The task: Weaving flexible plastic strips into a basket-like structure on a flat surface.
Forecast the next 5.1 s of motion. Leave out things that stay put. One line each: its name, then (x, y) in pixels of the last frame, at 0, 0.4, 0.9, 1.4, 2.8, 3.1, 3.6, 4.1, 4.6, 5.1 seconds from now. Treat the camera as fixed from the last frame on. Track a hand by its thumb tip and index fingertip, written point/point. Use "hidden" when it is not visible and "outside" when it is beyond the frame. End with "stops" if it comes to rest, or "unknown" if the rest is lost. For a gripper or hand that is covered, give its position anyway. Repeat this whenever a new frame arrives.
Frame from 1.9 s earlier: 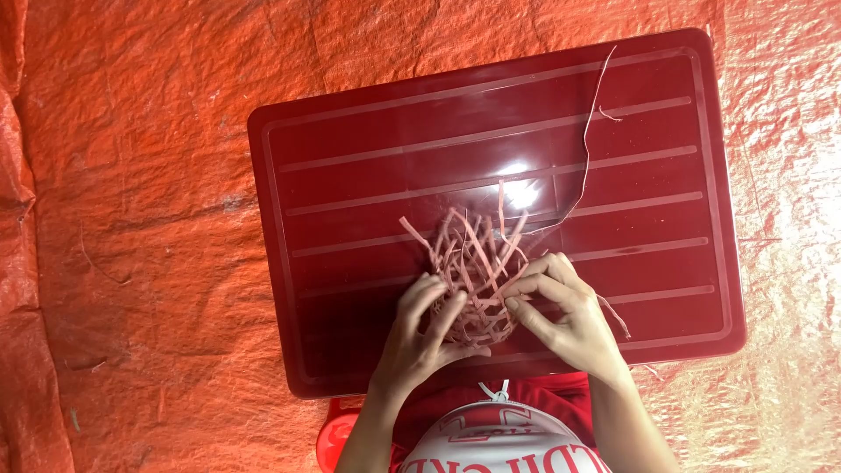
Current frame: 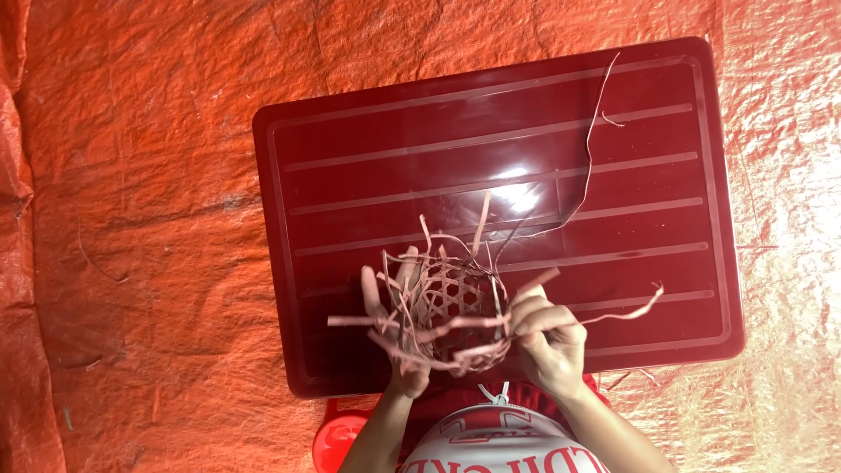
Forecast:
pink woven strip basket: (444, 309) (454, 300) (451, 295) (453, 292) (469, 297) (479, 302) (481, 301) (470, 313) (468, 312) (465, 308)
left hand: (354, 281)/(408, 257) (450, 336)/(364, 269) (481, 327)/(484, 309) (497, 327)/(488, 305) (474, 309)/(481, 295) (483, 312)/(484, 301) (479, 308)/(479, 293) (466, 299)/(459, 275) (476, 305)/(465, 249) (475, 317)/(462, 299)
right hand: (527, 335)/(523, 334) (534, 313)/(533, 316) (513, 306)/(514, 304) (507, 310)/(507, 305) (491, 336)/(494, 319) (516, 300)/(518, 287) (504, 312)/(498, 294) (489, 318)/(485, 313) (487, 317)/(484, 313) (488, 308)/(485, 307)

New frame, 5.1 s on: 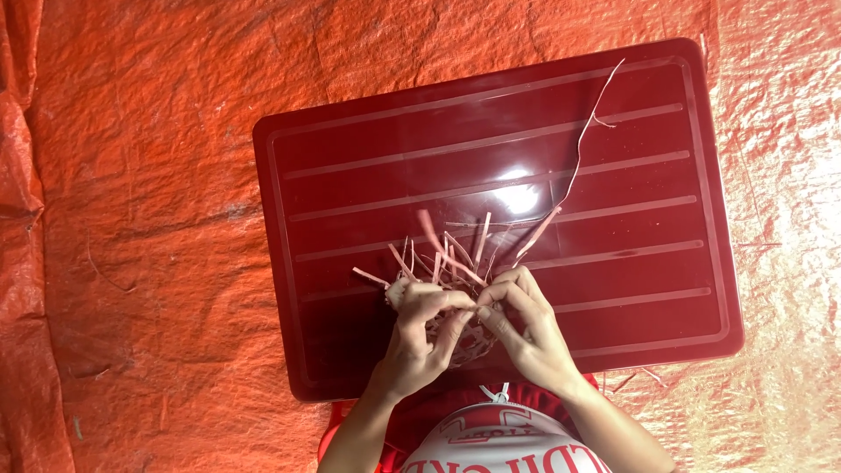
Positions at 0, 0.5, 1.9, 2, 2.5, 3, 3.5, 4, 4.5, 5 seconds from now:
pink woven strip basket: (457, 309) (456, 306) (442, 301) (441, 300) (440, 301) (445, 304) (465, 290) (465, 295) (462, 290) (469, 295)
left hand: (468, 317)/(453, 299) (461, 304)/(458, 304) (486, 357)/(433, 299) (483, 356)/(428, 304) (475, 347)/(430, 304) (471, 356)/(418, 305) (477, 352)/(428, 284) (472, 366)/(427, 287) (471, 320)/(474, 301) (471, 323)/(476, 312)
right hand: (481, 309)/(479, 308) (478, 307)/(479, 297) (490, 299)/(484, 299) (489, 299)/(485, 299) (490, 298)/(485, 297) (502, 327)/(511, 309) (515, 310)/(521, 295) (485, 299)/(487, 297) (488, 296)/(486, 293) (488, 300)/(477, 299)

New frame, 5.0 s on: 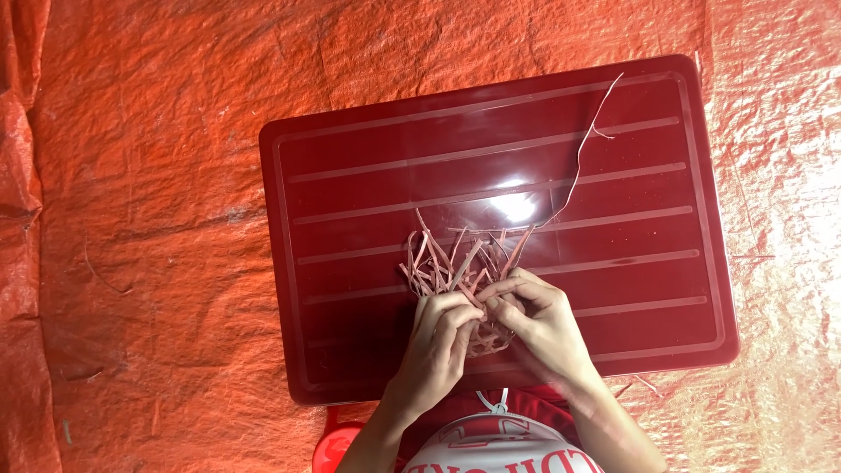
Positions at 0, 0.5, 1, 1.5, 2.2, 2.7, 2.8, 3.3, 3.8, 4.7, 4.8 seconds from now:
pink woven strip basket: (473, 297) (473, 302) (472, 297) (469, 299) (474, 306) (475, 308) (475, 310) (482, 319) stops
left hand: (476, 323)/(481, 313) (473, 328)/(474, 328) (457, 320)/(465, 335) (460, 317)/(463, 306) (452, 317)/(452, 315) (459, 319)/(465, 321) (461, 318)/(469, 316) (481, 317)/(485, 301) (473, 317)/(472, 295) (475, 312)/(461, 316) (474, 314)/(465, 317)
right hand: (491, 302)/(481, 301) (499, 303)/(490, 310) (491, 299)/(504, 281) (491, 306)/(483, 291) (490, 328)/(475, 299) (492, 331)/(483, 333) (496, 329)/(485, 339) (497, 309)/(501, 296) (500, 310)/(503, 307) (492, 316)/(513, 275) (493, 317)/(515, 281)

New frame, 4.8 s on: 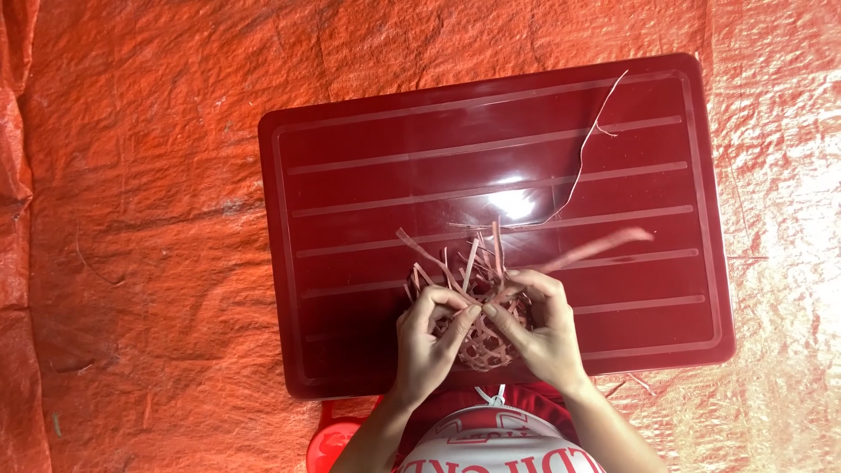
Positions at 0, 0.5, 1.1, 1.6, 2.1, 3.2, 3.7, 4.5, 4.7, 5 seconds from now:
pink woven strip basket: (478, 313) (481, 315) (486, 320) (483, 320) (480, 324) (480, 328) (475, 288) (482, 307) stops
left hand: (474, 310)/(464, 312) (466, 302)/(481, 282) (468, 307)/(480, 306) (456, 313)/(474, 292) (463, 312)/(497, 320) (479, 329)/(477, 328) (465, 324)/(470, 325) (480, 321)/(485, 318) (482, 324)/(488, 323) (484, 326)/(485, 325)
right hand: (492, 313)/(514, 277) (496, 311)/(524, 273) (538, 292)/(568, 276) (534, 287)/(522, 289) (529, 290)/(508, 293) (522, 287)/(527, 279) (542, 345)/(559, 345) (500, 306)/(479, 288) (498, 312)/(480, 268) (502, 325)/(486, 286)

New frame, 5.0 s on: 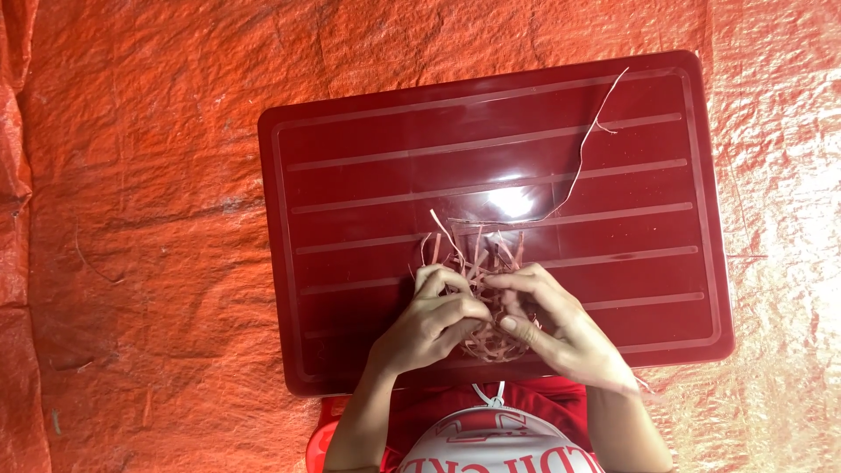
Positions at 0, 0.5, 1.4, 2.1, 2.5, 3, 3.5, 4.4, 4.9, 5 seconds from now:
pink woven strip basket: (485, 304) (479, 295) (481, 302) (478, 306) (475, 304) (461, 293) (477, 280) (476, 283) (488, 282) (488, 284)
left hand: (485, 323)/(485, 321) (484, 307)/(477, 299) (486, 308)/(488, 290) (500, 376)/(468, 306) (503, 366)/(482, 312) (495, 347)/(473, 315) (478, 349)/(443, 288) (486, 338)/(473, 294) (487, 336)/(480, 301) (487, 337)/(481, 301)
right hand: (503, 321)/(487, 282) (506, 332)/(531, 321) (496, 301)/(495, 294) (500, 310)/(503, 301) (498, 311)/(502, 305) (498, 319)/(508, 299) (500, 331)/(514, 287) (497, 336)/(499, 285) (505, 335)/(500, 289) (505, 334)/(505, 286)

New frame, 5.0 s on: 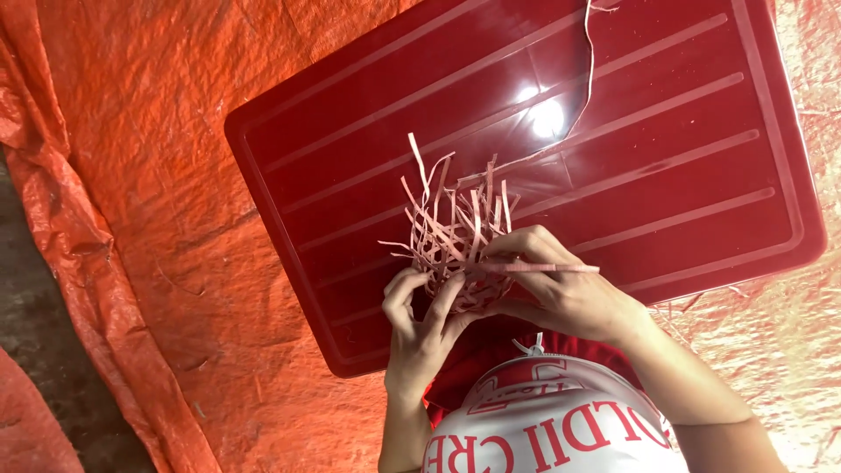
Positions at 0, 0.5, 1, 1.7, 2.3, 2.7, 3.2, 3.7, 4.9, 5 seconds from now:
pink woven strip basket: (463, 259) (459, 265) (454, 262) (462, 281) (463, 293) (465, 296) (459, 296) (456, 294) (465, 301) (469, 303)
left hand: (482, 310)/(458, 279) (490, 317)/(463, 283) (491, 314)/(455, 269) (499, 339)/(443, 272) (445, 301)/(438, 296) (456, 308)/(466, 289) (455, 320)/(438, 294) (466, 324)/(444, 288) (450, 349)/(438, 297) (450, 353)/(434, 299)
right hand: (489, 312)/(472, 263) (483, 266)/(464, 225) (488, 289)/(482, 281) (470, 281)/(464, 260) (463, 300)/(462, 284) (468, 292)/(470, 288) (467, 313)/(464, 293) (462, 299)/(463, 287) (466, 304)/(473, 299) (466, 306)/(474, 300)

